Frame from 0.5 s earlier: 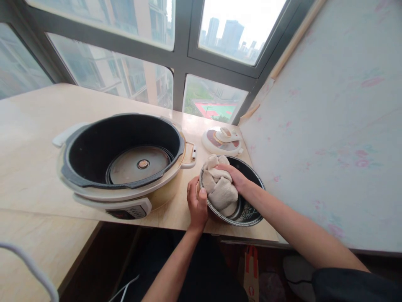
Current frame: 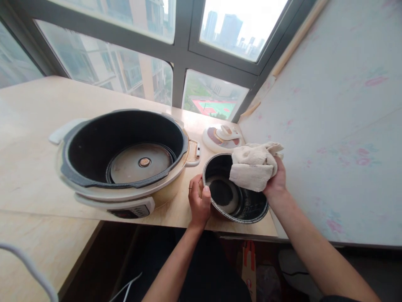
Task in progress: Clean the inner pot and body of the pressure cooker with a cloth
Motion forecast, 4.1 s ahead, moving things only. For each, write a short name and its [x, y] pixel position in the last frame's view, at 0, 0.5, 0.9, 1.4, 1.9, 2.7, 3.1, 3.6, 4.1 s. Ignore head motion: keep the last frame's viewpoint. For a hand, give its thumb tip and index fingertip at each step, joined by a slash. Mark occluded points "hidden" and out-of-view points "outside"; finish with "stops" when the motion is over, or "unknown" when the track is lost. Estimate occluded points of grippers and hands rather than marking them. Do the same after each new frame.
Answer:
off-white cleaning cloth: [254, 166] [297, 204] [296, 222] [306, 233] [300, 240] [224, 272] [193, 258] [195, 221] [197, 218]
left hand: [205, 187]/[204, 176] [205, 187]/[203, 175] [204, 187]/[202, 176] [200, 188]/[205, 178] [214, 229]/[207, 208] [238, 292]/[215, 236] [194, 256]/[187, 225] [197, 222]/[186, 205] [198, 221]/[190, 204]
right hand: [266, 151]/[251, 152] [316, 197]/[307, 189] [319, 218]/[305, 209] [331, 229]/[317, 218] [317, 238]/[303, 226] [237, 297]/[224, 235] [270, 245]/[258, 205] [258, 196]/[255, 191] [257, 206]/[256, 192]

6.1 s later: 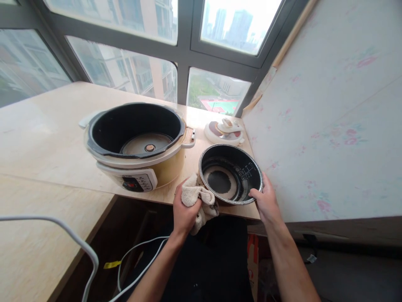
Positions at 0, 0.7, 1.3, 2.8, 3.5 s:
black-lined metal inner pot: [230, 175] [237, 177] [236, 176] [242, 177] [238, 173]
off-white cleaning cloth: [200, 201] [198, 194] [198, 193] [199, 183] [198, 185]
left hand: [200, 196]/[191, 180] [198, 190]/[196, 175] [198, 198]/[186, 183] [201, 173]/[201, 164] [196, 179]/[194, 173]
right hand: [249, 190]/[252, 168] [255, 171]/[246, 153] [255, 180]/[265, 175] [257, 170]/[250, 155] [245, 152]/[247, 149]

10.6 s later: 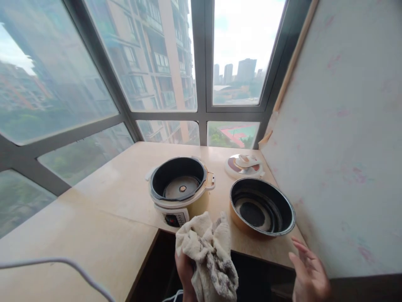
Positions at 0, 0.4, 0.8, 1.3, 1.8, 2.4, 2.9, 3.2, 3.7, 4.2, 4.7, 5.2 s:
off-white cleaning cloth: hidden [179, 215] [171, 166] [171, 183] [178, 189] [176, 191] [175, 175] [174, 167] [196, 177] [191, 187] [169, 186] [171, 182]
right hand: [289, 250]/[294, 246] [248, 237]/[244, 236] [233, 215]/[220, 213] [232, 172]/[218, 179] [204, 165]/[205, 165] stops

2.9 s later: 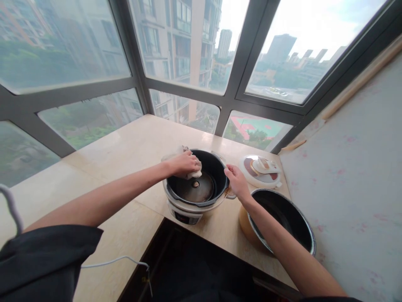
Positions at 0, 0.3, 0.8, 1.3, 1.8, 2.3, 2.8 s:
off-white cleaning cloth: [192, 170] [192, 160] [212, 175] [209, 188] [184, 180] [185, 174] [186, 185]

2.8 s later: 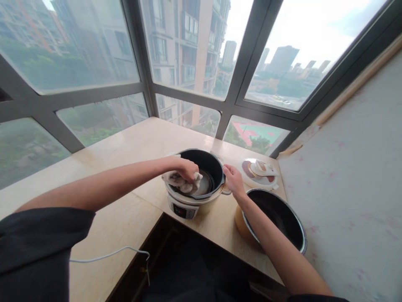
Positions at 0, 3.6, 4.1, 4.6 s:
black-lined metal inner pot: [271, 222] [264, 222] [302, 255] [302, 266]
off-white cleaning cloth: [185, 180] [302, 225] [286, 226] [263, 228]
left hand: [189, 182]/[192, 182] [247, 235]/[238, 211] [250, 263]/[253, 227] [244, 280]/[244, 229]
right hand: [223, 167]/[222, 166] [301, 225]/[296, 224] unknown

